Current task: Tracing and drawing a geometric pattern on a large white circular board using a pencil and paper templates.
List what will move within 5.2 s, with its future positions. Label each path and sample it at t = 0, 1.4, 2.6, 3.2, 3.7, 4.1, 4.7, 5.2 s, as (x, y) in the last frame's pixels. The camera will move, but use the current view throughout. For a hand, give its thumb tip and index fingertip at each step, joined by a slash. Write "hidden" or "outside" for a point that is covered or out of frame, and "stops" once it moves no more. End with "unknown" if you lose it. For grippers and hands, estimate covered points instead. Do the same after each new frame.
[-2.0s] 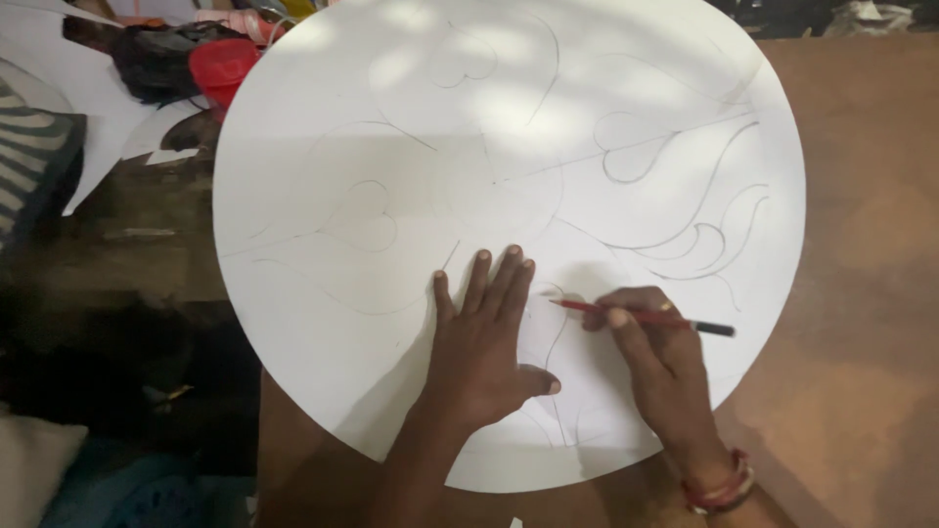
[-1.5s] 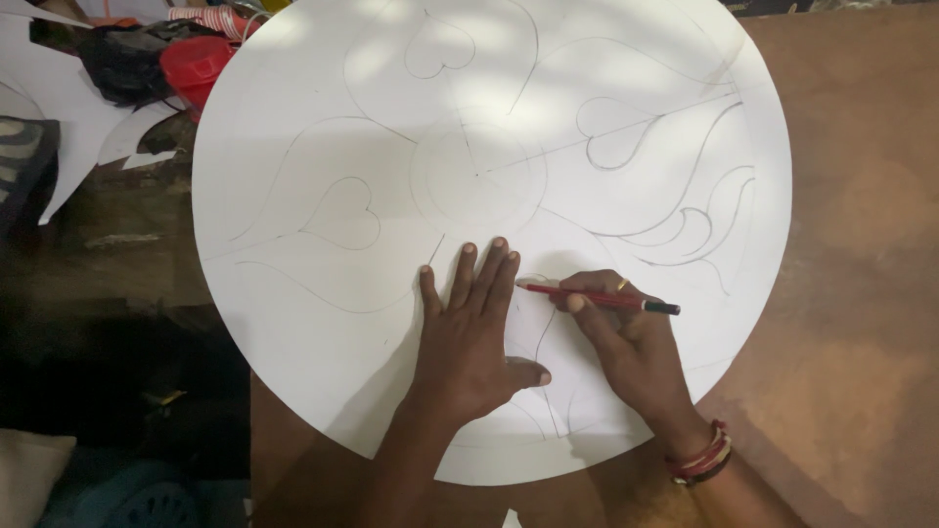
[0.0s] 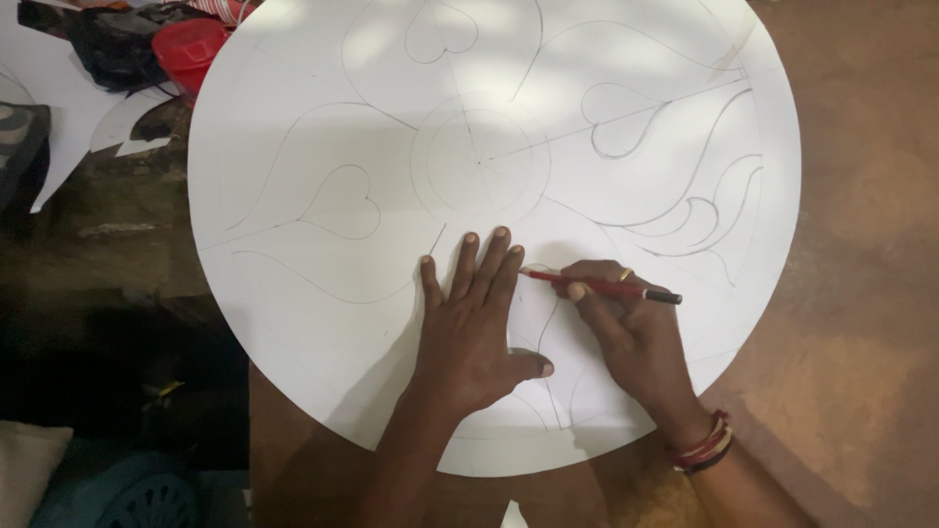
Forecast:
red pencil: (602, 286) (583, 328) (574, 283) (737, 271) (649, 306) (648, 310) (650, 309) (741, 341)
right hand: (573, 287)/(565, 279) (560, 343)/(559, 325) (555, 290)/(543, 263) (699, 262)/(686, 252) (622, 335)/(636, 272) (616, 322)/(627, 280) (615, 323)/(631, 283) (698, 341)/(707, 306)

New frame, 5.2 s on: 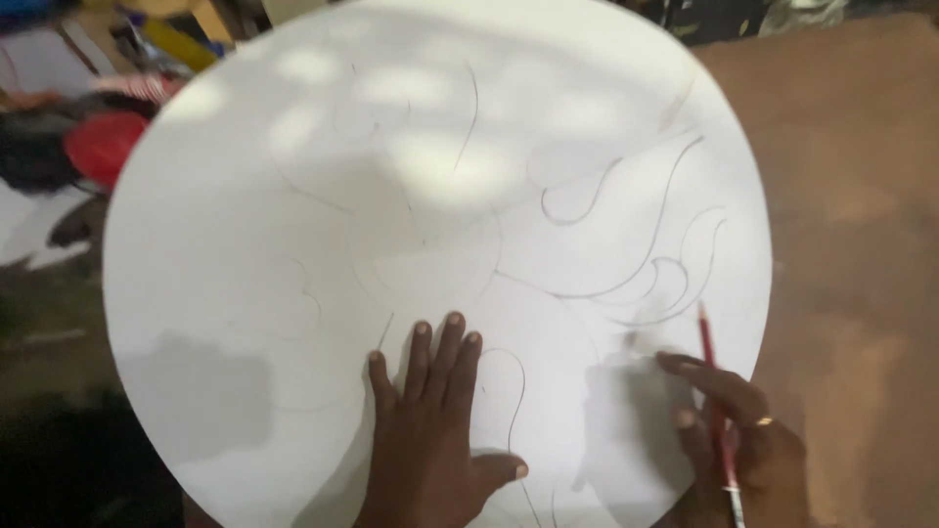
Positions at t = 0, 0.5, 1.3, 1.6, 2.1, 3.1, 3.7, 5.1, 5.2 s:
red pencil: (719, 417) (765, 458) (678, 365) (683, 369) (665, 360) (626, 324) (618, 314) outside outside
left hand: (521, 472)/(468, 336) (536, 477)/(477, 343) (492, 398)/(488, 359) (501, 402)/(496, 360) (506, 393)/(495, 360) (506, 392)/(492, 358) (504, 388)/(490, 356) (527, 479)/(504, 352) (528, 479)/(505, 354)
right hand: (676, 419)/(678, 382) (732, 454)/(736, 425) (643, 353)/(632, 345) (646, 357)/(638, 347) (644, 351)/(635, 344) (602, 334)/(585, 318) (584, 316)/(572, 302) outside outside

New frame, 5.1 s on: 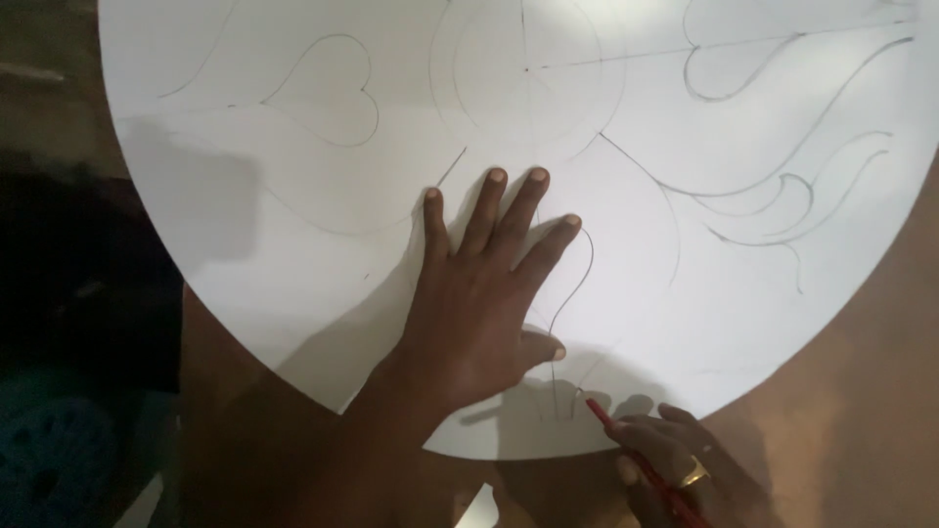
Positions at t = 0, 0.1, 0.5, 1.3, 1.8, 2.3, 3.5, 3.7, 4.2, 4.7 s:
red pencil: (643, 462) (644, 475) (660, 485) (659, 460) (824, 279) (760, 221) (662, 444) stops
left hand: (556, 357)/(574, 220) (556, 358)/(575, 222) (563, 360)/(580, 224) (565, 355)/(573, 221) (577, 367)/(576, 215) (575, 371)/(611, 241) (567, 362)/(601, 242) stops
right hand: (619, 451)/(624, 428) (621, 460)/(622, 438) (627, 461)/(623, 445) (615, 438)/(607, 412) (780, 268)/(747, 258) (722, 209)/(700, 201) (628, 426)/(619, 407) (631, 433)/(617, 410) stops

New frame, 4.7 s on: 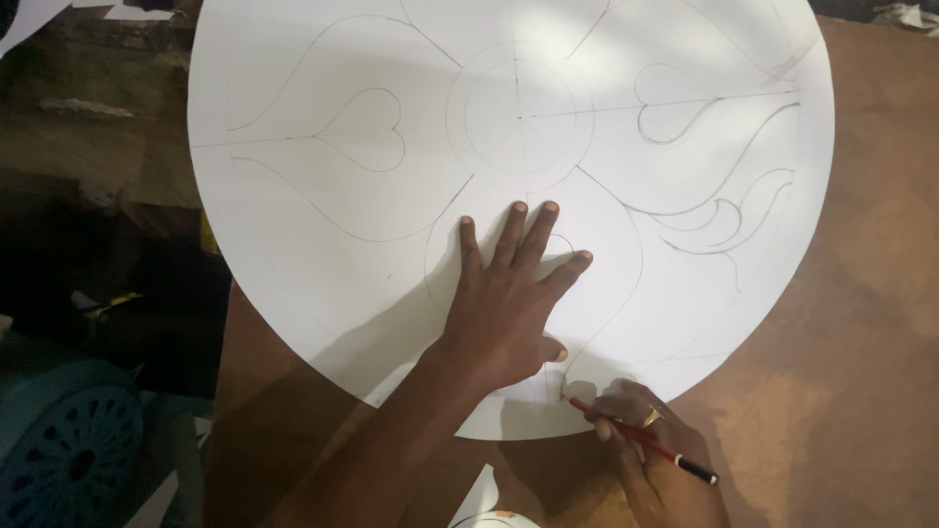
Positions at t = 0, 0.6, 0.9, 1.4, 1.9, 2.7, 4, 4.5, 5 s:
red pencil: (640, 439) (647, 371) (680, 339) (725, 251) (696, 223) (662, 332) (677, 343) (640, 355) (642, 359)
curved white paper template: (478, 494) (478, 494) hidden hidden hidden hidden (277, 263) (283, 227) (291, 179)
left hand: (559, 356)/(587, 252) (562, 351)/(593, 249) (564, 352)/(592, 247) (561, 345)/(594, 241) (562, 347)/(592, 243) (590, 348)/(588, 246) (285, 342)/(249, 316) unknown
right hand: (614, 428)/(603, 410) (618, 375)/(610, 366) (643, 338)/(635, 337) (688, 253)/(690, 249) (670, 225)/(662, 198) (623, 337)/(647, 284) (634, 354)/(652, 319) (606, 375)/(613, 352) (615, 351)/(616, 336)

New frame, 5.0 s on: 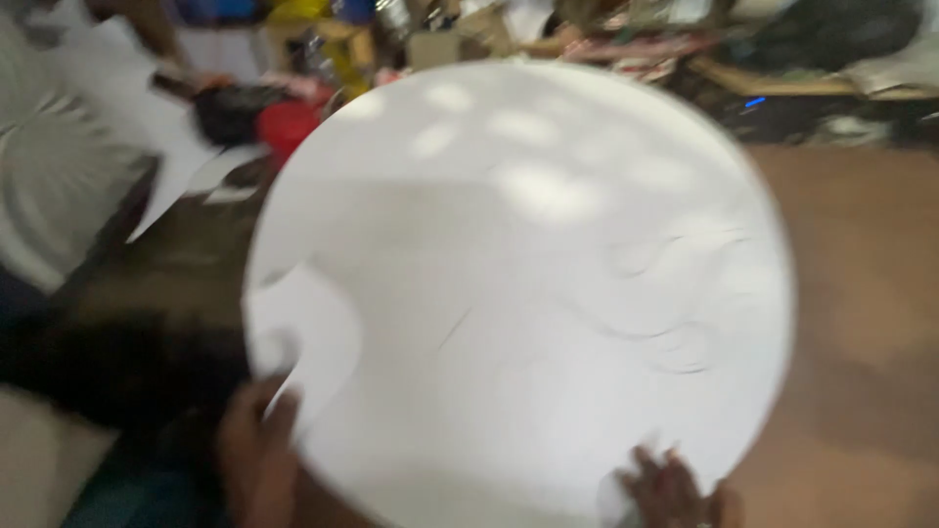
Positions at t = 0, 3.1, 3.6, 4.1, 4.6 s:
red pencil: (671, 484) hidden hidden (664, 443) (678, 443)
curved white paper template: (311, 334) hidden hidden (555, 442) (570, 430)

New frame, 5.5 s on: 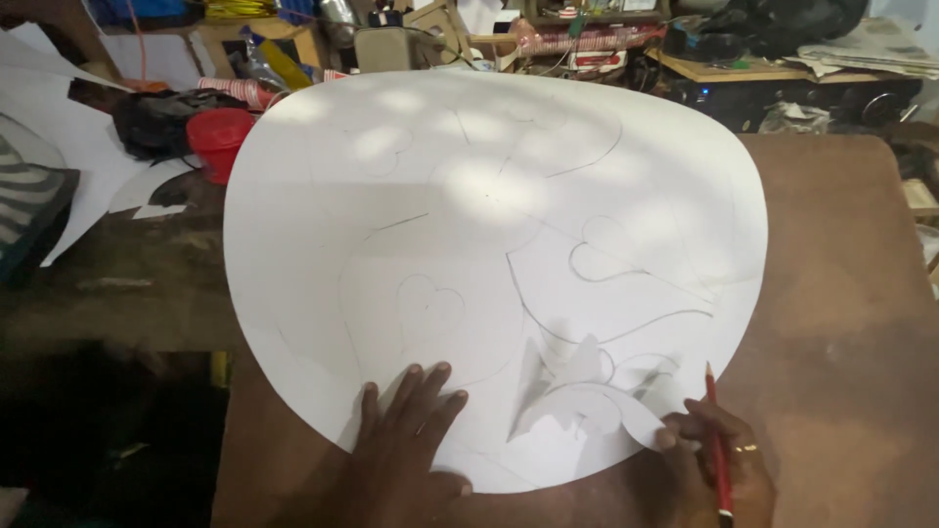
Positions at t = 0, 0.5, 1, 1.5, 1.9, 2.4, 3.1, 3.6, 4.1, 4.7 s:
red pencil: (717, 446) (715, 436) (681, 430) (670, 435) (624, 442) (597, 469) (682, 475) (678, 468) (627, 447) (597, 438)
curved white paper template: (587, 408) (609, 364) (556, 402) (566, 383) (557, 384) (578, 378) (528, 393) (529, 391) (534, 390) (538, 395)
left hand: (467, 491)/(460, 394) (490, 447)/(473, 394) (487, 407)/(497, 378) (509, 415)/(512, 393) (551, 412)/(538, 386) (563, 405)/(560, 397) (515, 408)/(519, 402) stops
right hand: (666, 436)/(690, 410) (667, 424)/(687, 407) (648, 431)/(653, 424) (638, 447)/(637, 429) (619, 450)/(604, 447) (574, 446)/(575, 451) (644, 454)/(644, 441) (640, 452)/(645, 432) (614, 408)/(601, 394) (578, 435)/(567, 415)

